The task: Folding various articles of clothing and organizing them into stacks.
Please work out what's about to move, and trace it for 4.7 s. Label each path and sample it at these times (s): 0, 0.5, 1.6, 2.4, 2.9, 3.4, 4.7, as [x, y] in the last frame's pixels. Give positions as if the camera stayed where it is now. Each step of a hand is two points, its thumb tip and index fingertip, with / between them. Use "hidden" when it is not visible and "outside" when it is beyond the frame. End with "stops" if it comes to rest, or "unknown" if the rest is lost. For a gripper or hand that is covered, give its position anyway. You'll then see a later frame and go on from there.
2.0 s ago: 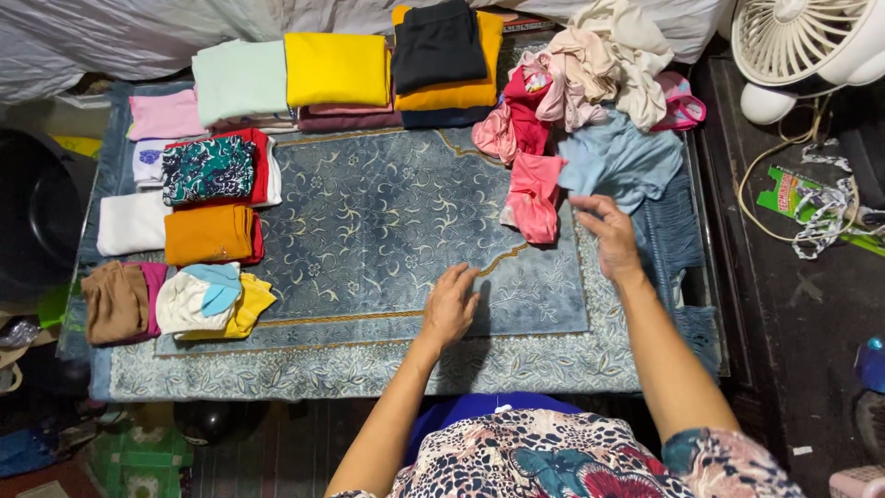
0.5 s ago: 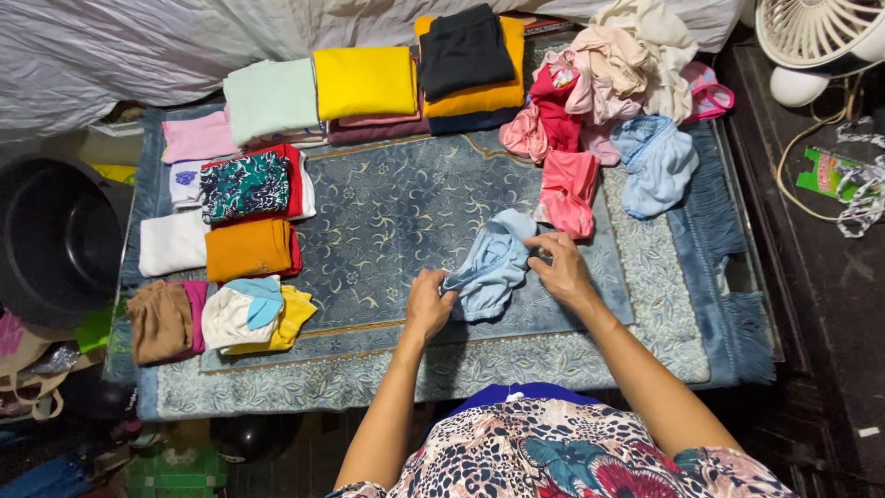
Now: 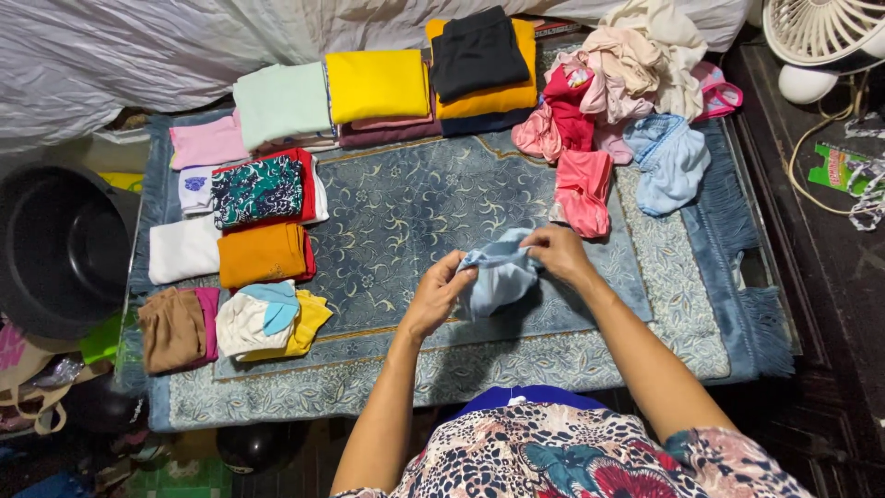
light blue underwear: [498, 273] [473, 247] [495, 260] [501, 253] [514, 268] [500, 247] [491, 232]
left hand: [474, 270]/[477, 270] [412, 274]/[410, 272] [448, 312]/[454, 306] [488, 319]/[491, 292] [454, 311]/[457, 305] [429, 241]/[423, 237] [478, 220]/[475, 214]
right hand: [529, 253]/[524, 243] [517, 235]/[510, 209] [576, 289]/[563, 286] [548, 311]/[531, 290] [586, 301]/[578, 288] [552, 210]/[555, 201] [525, 209]/[518, 199]

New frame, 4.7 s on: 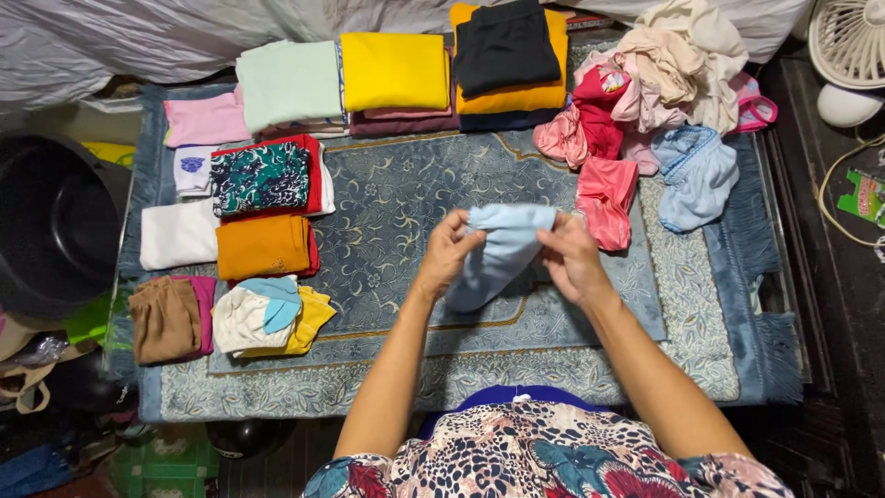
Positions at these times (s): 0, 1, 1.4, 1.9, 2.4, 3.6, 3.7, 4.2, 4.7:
light blue underwear: [499, 249] [497, 256] [499, 262] [484, 268] [490, 271] [387, 254] [361, 233] stops
left hand: [486, 234]/[483, 227] [474, 273]/[465, 272] [475, 266]/[445, 236] [464, 290]/[441, 282] [463, 280]/[441, 257] [355, 282]/[348, 256] [330, 265]/[320, 235] [335, 267]/[315, 241] [364, 284]/[335, 252]
right hand: [539, 230]/[531, 217] [524, 270]/[534, 254] [518, 294]/[542, 260] [510, 269]/[514, 241] [518, 283]/[546, 252] [403, 263]/[396, 244] [377, 253]/[368, 227] [373, 254]/[372, 223] [397, 276]/[396, 237]

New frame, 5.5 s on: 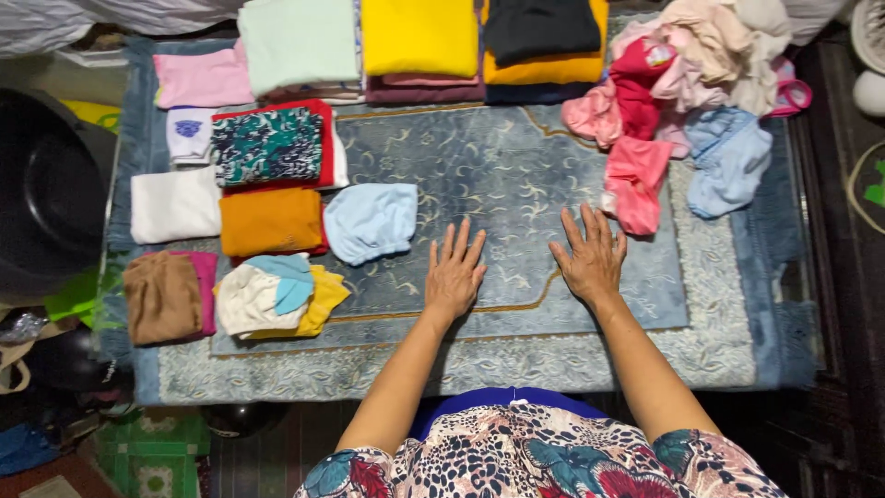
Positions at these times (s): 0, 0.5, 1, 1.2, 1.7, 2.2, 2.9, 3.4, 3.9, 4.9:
light blue underwear: [727, 160] [727, 160] [736, 123] [847, 97] [771, 167] [577, 229] [602, 220] stops
coral pink dotted underwear: [635, 183] [635, 183] [709, 149] [719, 135] [736, 142] [736, 142] [736, 147] [802, 170] [802, 170] hidden
bunch of red and pink underwear: [619, 98] [619, 98] [619, 98] [619, 98] [619, 98] [619, 98] [619, 98] [619, 98] [628, 101] [751, 156]
left hand: [485, 267]/[482, 231] [597, 242]/[591, 202] [720, 188]/[706, 146] [735, 184]/[721, 129] [712, 177]/[701, 182] [518, 259]/[509, 251] [538, 247]/[528, 223] [556, 260]/[550, 223] [553, 267]/[561, 221] [554, 266]/[564, 208]
right hand: [551, 247]/[564, 212] [691, 208]/[718, 176] [805, 133]/[819, 122] outside outside [628, 239]/[652, 209] [739, 180]/[741, 163] [708, 167]/[709, 145] [620, 153]/[626, 131] [786, 120]/[792, 142]

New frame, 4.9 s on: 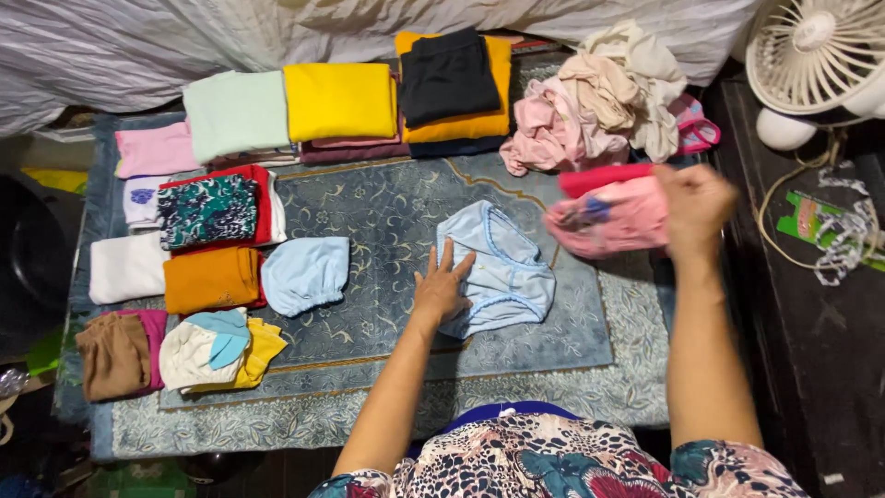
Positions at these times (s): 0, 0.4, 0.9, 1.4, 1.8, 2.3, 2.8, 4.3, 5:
light blue underwear: [495, 270] [495, 270] [494, 272] [507, 274] [538, 329] [510, 327] [488, 289] [496, 274] [499, 271]
bunch of red and pink underwear: [608, 210] [675, 193] [679, 202] stops
left hand: [469, 310]/[475, 254] [468, 310]/[473, 255] [461, 303]/[454, 290] [486, 296]/[497, 289] [483, 314]/[480, 303] [454, 298]/[458, 277] [418, 273]/[404, 276] [484, 260]/[487, 227] [486, 242]/[484, 247]
right hand: [657, 169]/[666, 189] [672, 228]/[691, 212] [539, 280]/[549, 277] [499, 313]/[499, 279] [555, 294]/[545, 279] [591, 256]/[588, 247] [593, 249]/[590, 242] [542, 268]/[567, 243] [536, 267]/[545, 227]

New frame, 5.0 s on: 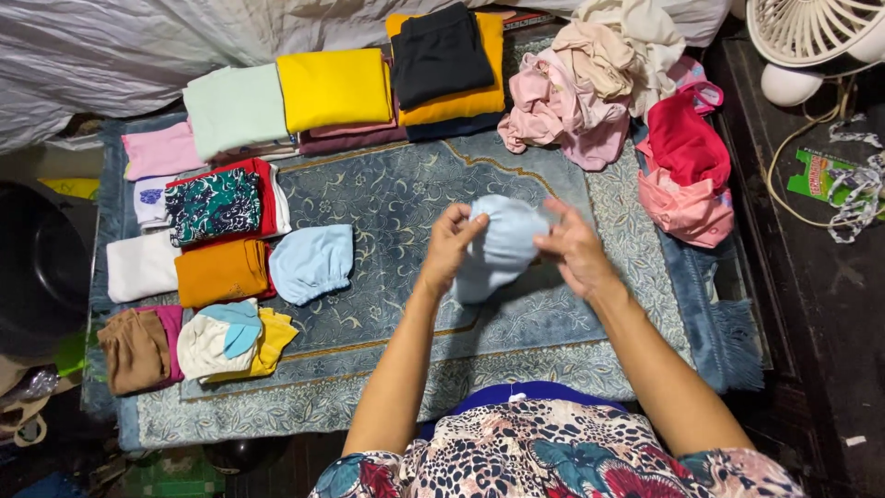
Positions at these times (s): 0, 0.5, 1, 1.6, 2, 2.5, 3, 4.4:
light blue underwear: [499, 243] [496, 252] [498, 256] [504, 259] [486, 272] [421, 279] [268, 278] [267, 282]
left hand: [485, 218]/[483, 223] [480, 277]/[468, 271] [475, 273]/[456, 257] [487, 270]/[481, 260] [478, 288]/[465, 259] [400, 297]/[394, 278] [261, 309]/[239, 283] [349, 271]/[323, 248]
right hand: [536, 239]/[544, 200] [523, 283]/[527, 250] [525, 282]/[530, 256] [521, 280]/[537, 245] [528, 256]/[526, 241] [441, 282]/[454, 239] [305, 280]/[289, 264] [443, 251]/[444, 221]

